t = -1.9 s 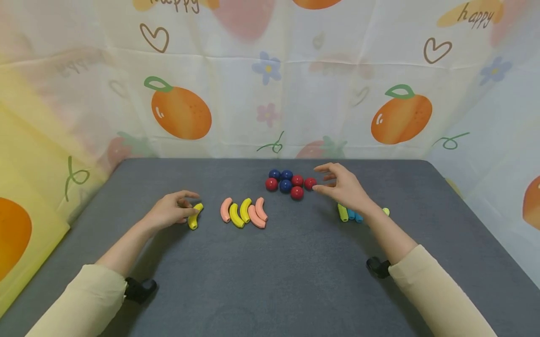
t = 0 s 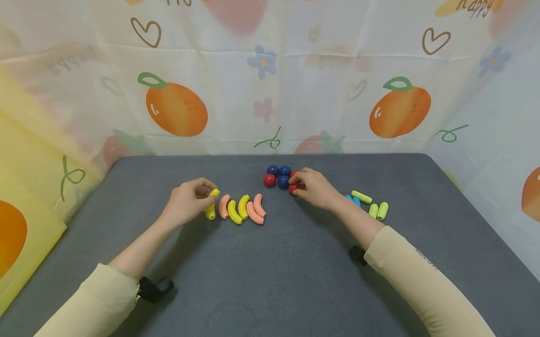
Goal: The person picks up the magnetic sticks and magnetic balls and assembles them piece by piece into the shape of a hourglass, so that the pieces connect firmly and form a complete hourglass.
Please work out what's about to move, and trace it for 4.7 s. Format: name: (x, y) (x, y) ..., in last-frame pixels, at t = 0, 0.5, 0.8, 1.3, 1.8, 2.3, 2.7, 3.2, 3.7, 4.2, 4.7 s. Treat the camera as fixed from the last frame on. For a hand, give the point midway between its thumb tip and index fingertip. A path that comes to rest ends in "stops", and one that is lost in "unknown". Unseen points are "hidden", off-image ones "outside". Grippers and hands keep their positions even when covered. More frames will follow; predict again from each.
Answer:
yellow curved magnetic stick: (210, 204) (260, 232) (277, 246) (278, 250) (277, 250) (277, 250) (277, 251) (278, 252) (276, 255) (278, 259) (280, 262)
red magnetic ball: (294, 188) (293, 189) (293, 188) (294, 190) (293, 192) (290, 210) (287, 225) (286, 227) (283, 229) (278, 232) (275, 236)
left hand: (213, 195) (264, 222) (280, 236) (279, 241) (277, 241) (277, 241) (277, 241) (277, 236) (276, 231) (274, 232) (273, 237)
right hand: (286, 188) (286, 188) (287, 188) (286, 189) (285, 192) (282, 211) (280, 229) (279, 230) (277, 231) (278, 226) (275, 217)

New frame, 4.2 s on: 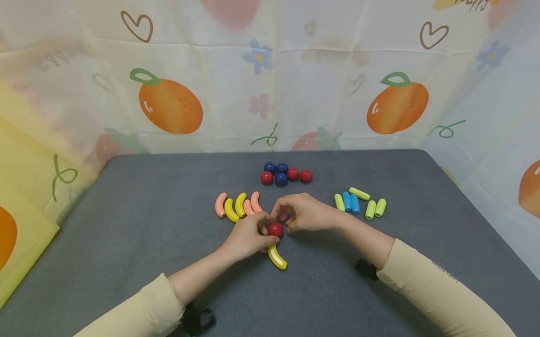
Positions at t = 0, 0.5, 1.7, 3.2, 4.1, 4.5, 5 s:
pink curved magnetic stick: (219, 205) (219, 205) (219, 205) (220, 205) (243, 175) (279, 195) (287, 213)
right hand: (275, 224) (272, 215) (224, 190) (216, 198) (245, 176) (279, 196) (287, 213)

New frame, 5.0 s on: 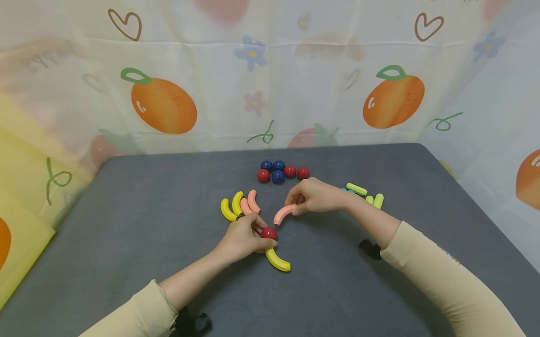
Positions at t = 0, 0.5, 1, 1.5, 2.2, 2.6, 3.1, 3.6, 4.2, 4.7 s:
yellow curved magnetic stick: (276, 261) (279, 262) (288, 268) (296, 269) (296, 273) (295, 278) (300, 274) stops
red magnetic ball: (268, 235) (270, 237) (271, 248) (274, 254) (274, 258) (273, 262) (277, 263) stops
pink curved magnetic stick: (284, 212) (277, 216) (272, 224) (270, 230) (268, 234) (267, 238) (266, 242) stops
red magnetic ball: (303, 173) (303, 173) (303, 173) (303, 173) (303, 173) (302, 172) (302, 173) (306, 168) (283, 204) (275, 220)
left hand: (267, 236) (268, 236) (269, 225) (267, 228) stops
right hand: (284, 211) (279, 215) (270, 220) (275, 195) (293, 166) (293, 172) (295, 173) (297, 169) (276, 206) (268, 223)

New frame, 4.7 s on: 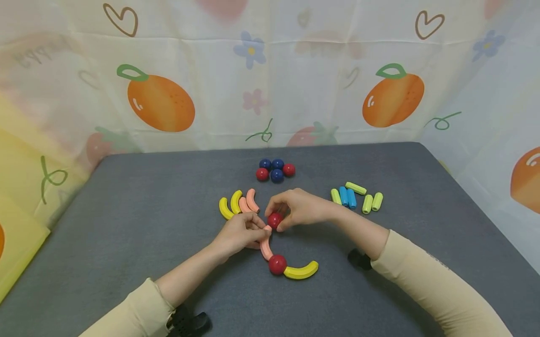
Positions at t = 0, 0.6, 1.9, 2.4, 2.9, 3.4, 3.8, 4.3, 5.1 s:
yellow curved magnetic stick: (302, 272) (302, 275) (310, 275) (313, 272) stops
red magnetic ball: (278, 264) (277, 268) (284, 275) (288, 276) stops
pink curved magnetic stick: (265, 244) (263, 248) (263, 260) (265, 266) stops
red magnetic ball: (275, 220) (273, 223) (263, 234) (262, 239) stops
right hand: (268, 223) (265, 225) (260, 202) (236, 195) (219, 204) (221, 212) (221, 212) (217, 216) (213, 211)

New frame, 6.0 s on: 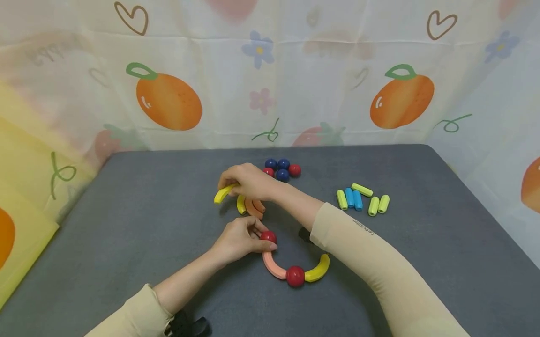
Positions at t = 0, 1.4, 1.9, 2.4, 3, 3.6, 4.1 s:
yellow curved magnetic stick: (320, 271) (321, 269) (328, 264) stops
red magnetic ball: (295, 276) (297, 276) (309, 279) stops
pink curved magnetic stick: (272, 267) (273, 267) (282, 278) stops
red magnetic ball: (268, 240) (268, 240) (270, 253) stops
yellow curved magnetic stick: (224, 192) (278, 220) (275, 228) stops
right hand: (220, 192) (274, 223) (271, 227) (280, 190) (288, 168) (287, 169) (289, 172)

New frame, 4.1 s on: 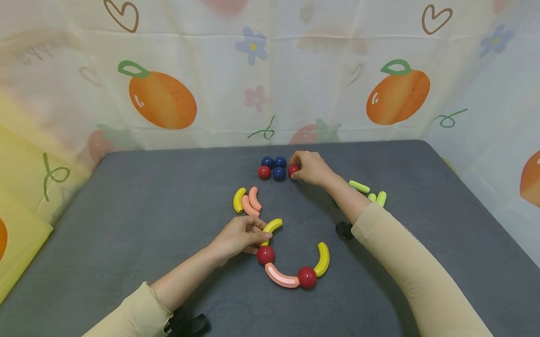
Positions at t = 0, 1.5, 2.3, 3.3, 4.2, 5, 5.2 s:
yellow curved magnetic stick: (324, 260) (327, 260) (326, 251) (324, 242) (307, 237) (303, 238) (302, 238)
red magnetic ball: (307, 277) (312, 280) (318, 274) (321, 265) (316, 258) stops
pink curved magnetic stick: (279, 279) (286, 285) (294, 285) (300, 280) (302, 279) stops
red magnetic ball: (266, 256) (269, 262) (272, 268) (275, 267) (275, 274) (275, 277) (277, 281)
yellow curved magnetic stick: (269, 229) (269, 235) (264, 244) (264, 245) (266, 251) (264, 255) (265, 258)
red magnetic ball: (294, 170) (289, 224) (278, 224) (277, 225) (280, 231) (278, 233) (277, 234)
right hand: (286, 170) (281, 227) (298, 220) (314, 238) (292, 233) (286, 234) (287, 231)

